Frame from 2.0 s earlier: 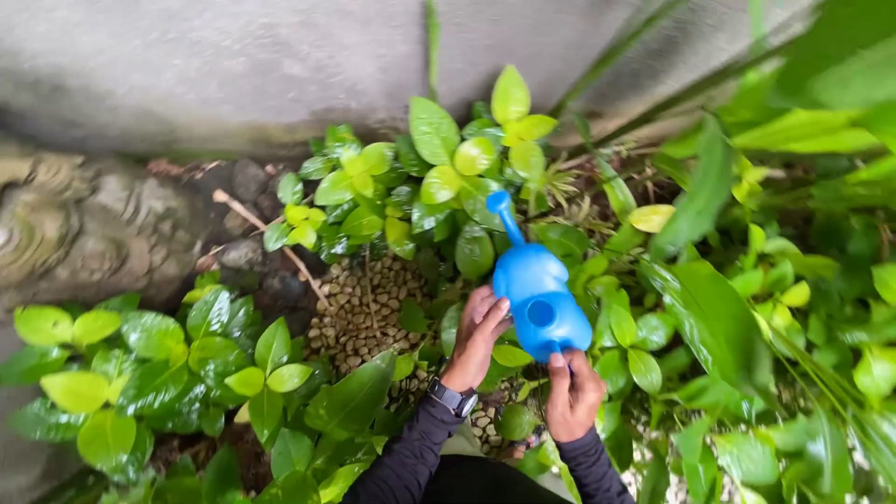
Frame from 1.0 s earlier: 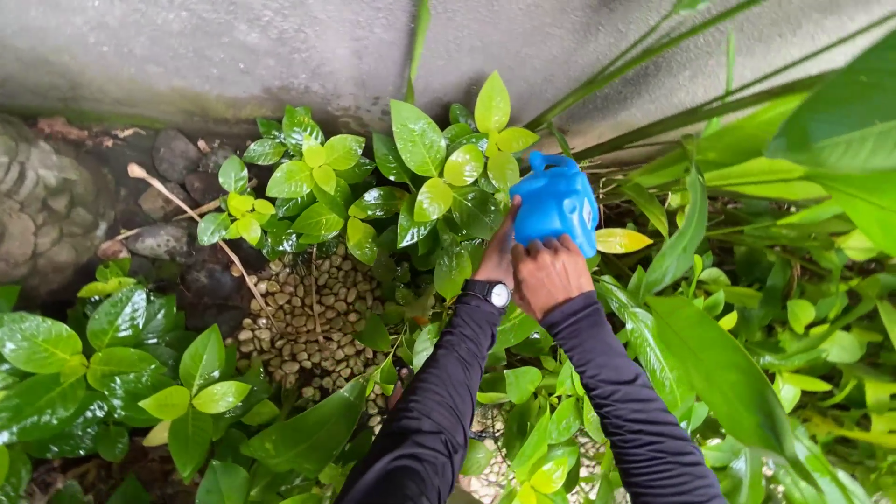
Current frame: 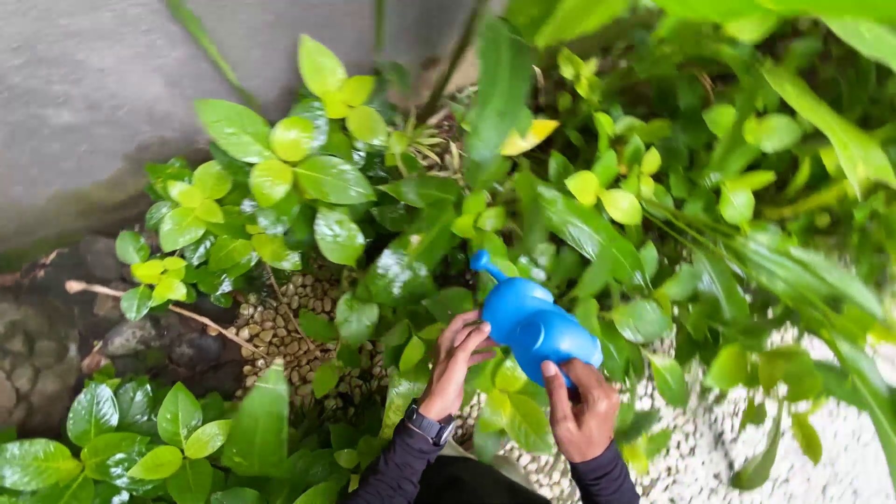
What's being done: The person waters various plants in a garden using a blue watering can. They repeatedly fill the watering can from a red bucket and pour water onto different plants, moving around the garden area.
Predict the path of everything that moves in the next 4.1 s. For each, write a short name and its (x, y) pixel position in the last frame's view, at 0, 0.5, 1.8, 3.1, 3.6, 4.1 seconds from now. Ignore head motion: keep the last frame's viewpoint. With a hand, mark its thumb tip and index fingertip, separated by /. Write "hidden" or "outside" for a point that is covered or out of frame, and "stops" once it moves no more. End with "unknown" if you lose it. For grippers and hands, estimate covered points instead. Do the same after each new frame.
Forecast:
blue elephant-shaped watering can: (535, 326) outside outside outside outside outside
left hand: (485, 327)/(489, 312) (700, 499)/(687, 465) outside outside unknown
right hand: (550, 368)/(561, 396) outside outside outside outside outside

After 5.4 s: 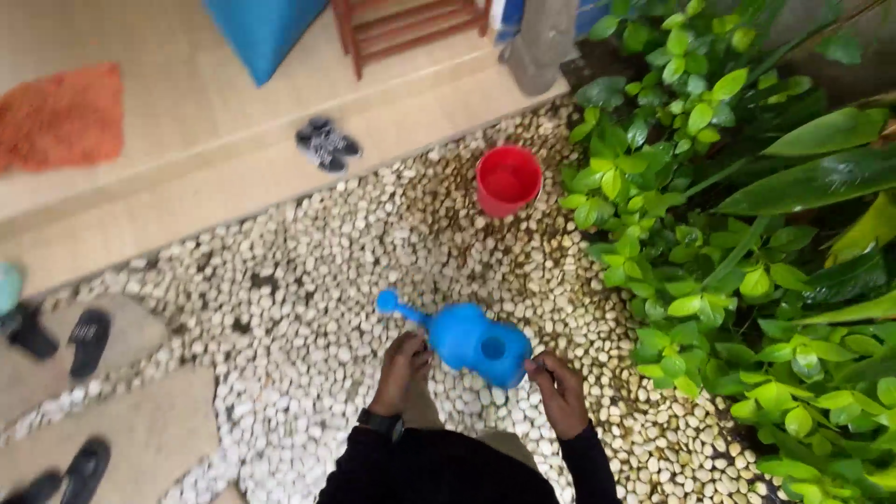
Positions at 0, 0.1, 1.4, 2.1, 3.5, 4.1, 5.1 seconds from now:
blue elephant-shaped watering can: (475, 343) (472, 287) (517, 146) (510, 168) (505, 176) stops
left hand: (420, 326)/(428, 322) (419, 255)/(430, 268) (494, 143)/(494, 142) (495, 167)/(488, 157) (495, 188)/(498, 182) stops
right hand: (528, 362)/(536, 380) (528, 306)/(525, 314) (512, 143)/(526, 152) (505, 170)/(517, 169) (498, 180)/(512, 178) stops

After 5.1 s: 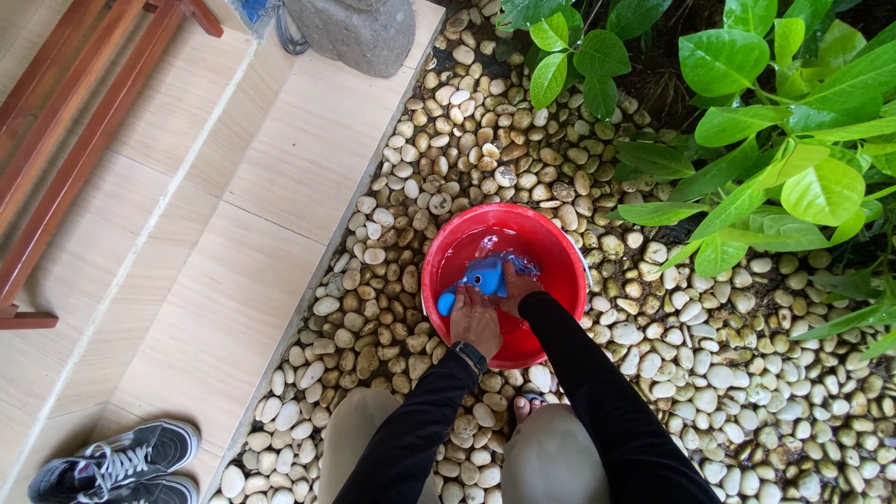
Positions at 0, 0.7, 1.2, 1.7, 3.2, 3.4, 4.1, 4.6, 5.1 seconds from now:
blue elephant-shaped watering can: (486, 277) (486, 278) (493, 281) (499, 319) hidden hidden hidden hidden hidden
left hand: (496, 326)/(481, 293) (497, 324)/(482, 293) (494, 337)/(478, 299) (477, 432)/(468, 412) unknown
right hand: (485, 300)/(500, 270) (484, 300)/(502, 268) (483, 303)/(511, 269) (478, 353)/(524, 295) unknown

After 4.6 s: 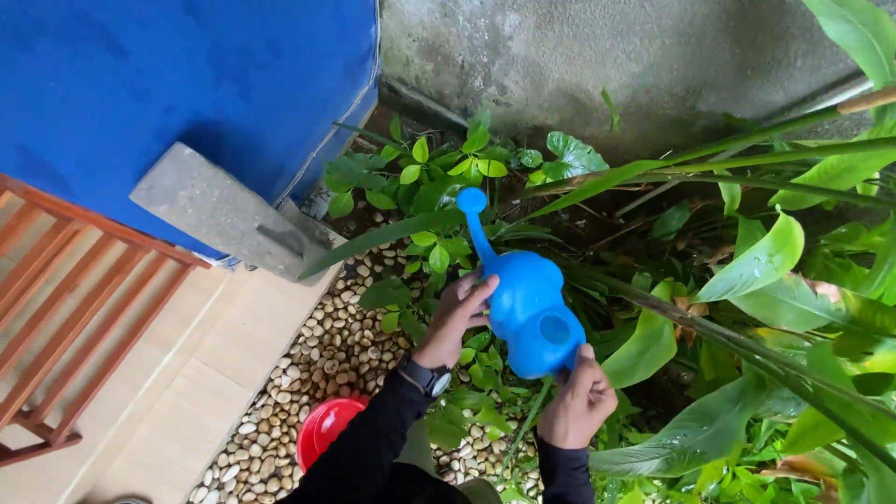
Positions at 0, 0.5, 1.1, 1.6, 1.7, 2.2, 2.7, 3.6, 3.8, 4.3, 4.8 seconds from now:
blue elephant-shaped watering can: (531, 308) (562, 253) (543, 177) (469, 171) (484, 171) (509, 186) (458, 255) (533, 249) (510, 298) (579, 438) (555, 489)
left hand: (491, 283)/(502, 276) (535, 205)/(523, 221) (518, 128)/(519, 150) (445, 132)/(452, 158) (464, 128)/(468, 156) (493, 152)/(492, 185) (425, 226)/(439, 243) (516, 207)/(510, 226) (477, 255)/(487, 269) (544, 388)/(550, 394) (512, 454)/(513, 435)
right hand: (586, 355)/(585, 407) (618, 276)/(601, 325) (583, 196)/(567, 234) (501, 180)/(494, 216) (516, 183)/(504, 216) (536, 199)/(522, 232) (491, 279)/(486, 309) (554, 281)/(538, 314) (537, 340)/(534, 369) (612, 489)/outside outside

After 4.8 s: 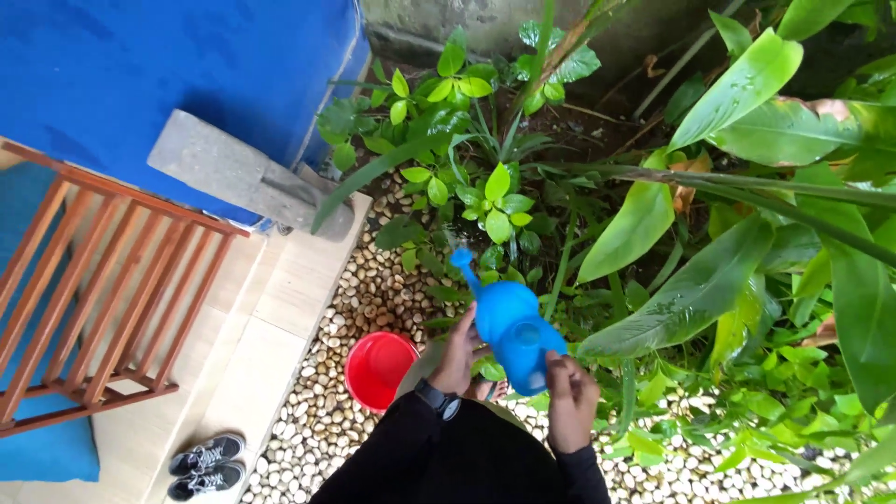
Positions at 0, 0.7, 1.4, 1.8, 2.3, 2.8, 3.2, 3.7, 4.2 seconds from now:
blue elephant-shaped watering can: (515, 332) (528, 339) outside outside outside outside outside outside outside
left hand: (471, 305)/(486, 302) (496, 301)/(512, 312) (552, 490)/(563, 481) (490, 488)/(500, 466) outside outside outside outside outside
right hand: (555, 359)/(556, 393) (553, 381)/(547, 409) outside outside outside outside outside outside outside

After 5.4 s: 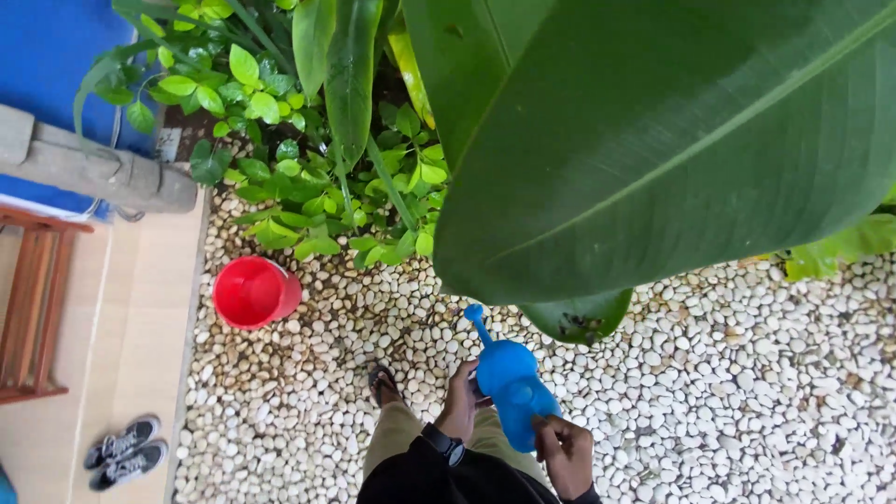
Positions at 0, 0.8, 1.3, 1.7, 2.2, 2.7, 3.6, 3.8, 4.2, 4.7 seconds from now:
blue elephant-shaped watering can: (515, 389) (587, 473) (719, 355) (756, 331) (747, 258) (780, 221) outside outside (881, 282) outside
left hand: (471, 359)/(484, 359) (539, 440)/(549, 433) (657, 328)/(658, 329) (704, 318)/(684, 310) (699, 237)/(698, 240) (732, 201)/(727, 217) (885, 185)/(846, 195) (855, 227)/(812, 237) (838, 258)/(803, 267) outside/(895, 201)
right hand: (536, 421)/(535, 455) (626, 503)/outside (767, 377)/(785, 417) (802, 341)/(825, 377) (791, 263)/(802, 299) (833, 237)/(821, 263) outside outside outside outside

